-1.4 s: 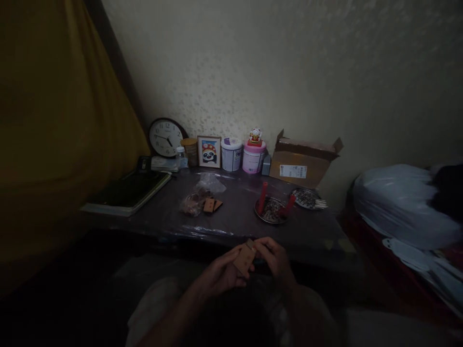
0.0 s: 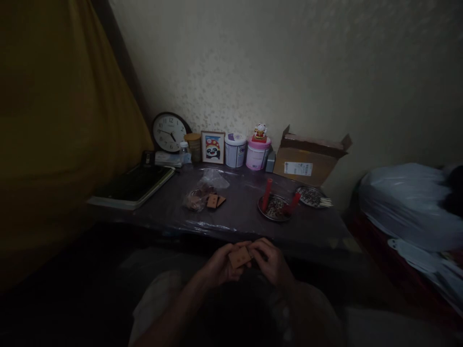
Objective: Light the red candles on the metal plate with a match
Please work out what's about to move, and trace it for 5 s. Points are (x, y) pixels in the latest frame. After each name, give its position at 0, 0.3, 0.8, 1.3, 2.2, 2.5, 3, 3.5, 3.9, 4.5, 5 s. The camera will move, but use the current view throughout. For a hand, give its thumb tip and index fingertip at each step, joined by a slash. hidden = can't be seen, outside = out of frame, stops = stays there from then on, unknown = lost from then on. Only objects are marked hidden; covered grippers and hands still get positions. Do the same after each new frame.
small brown matchbox: (239, 257) (239, 258) (240, 262) (240, 256) (238, 247) (236, 244) (236, 244) (235, 246) (238, 248) (240, 245) (239, 243)
wooden matchstick: hidden hidden hidden (252, 249) (247, 248) (240, 253) (241, 255) (241, 254) (245, 251) (256, 242) (260, 238)
left hand: (237, 245)/(251, 244) (238, 246)/(251, 245) (244, 251)/(253, 251) (241, 247)/(246, 240) (238, 239)/(236, 229) (237, 237)/(234, 229) (236, 238)/(232, 230) (236, 236)/(232, 235) (236, 235)/(235, 239) (247, 243)/(249, 236) (247, 245)/(249, 237)
right hand: (253, 249)/(248, 251) (251, 252)/(246, 253) (252, 258)/(250, 264) (259, 251)/(256, 253) (247, 250)/(249, 252) (242, 254)/(244, 259) (242, 254)/(244, 261) (244, 253)/(245, 260) (248, 251)/(249, 254) (257, 243)/(257, 246) (261, 240)/(262, 243)

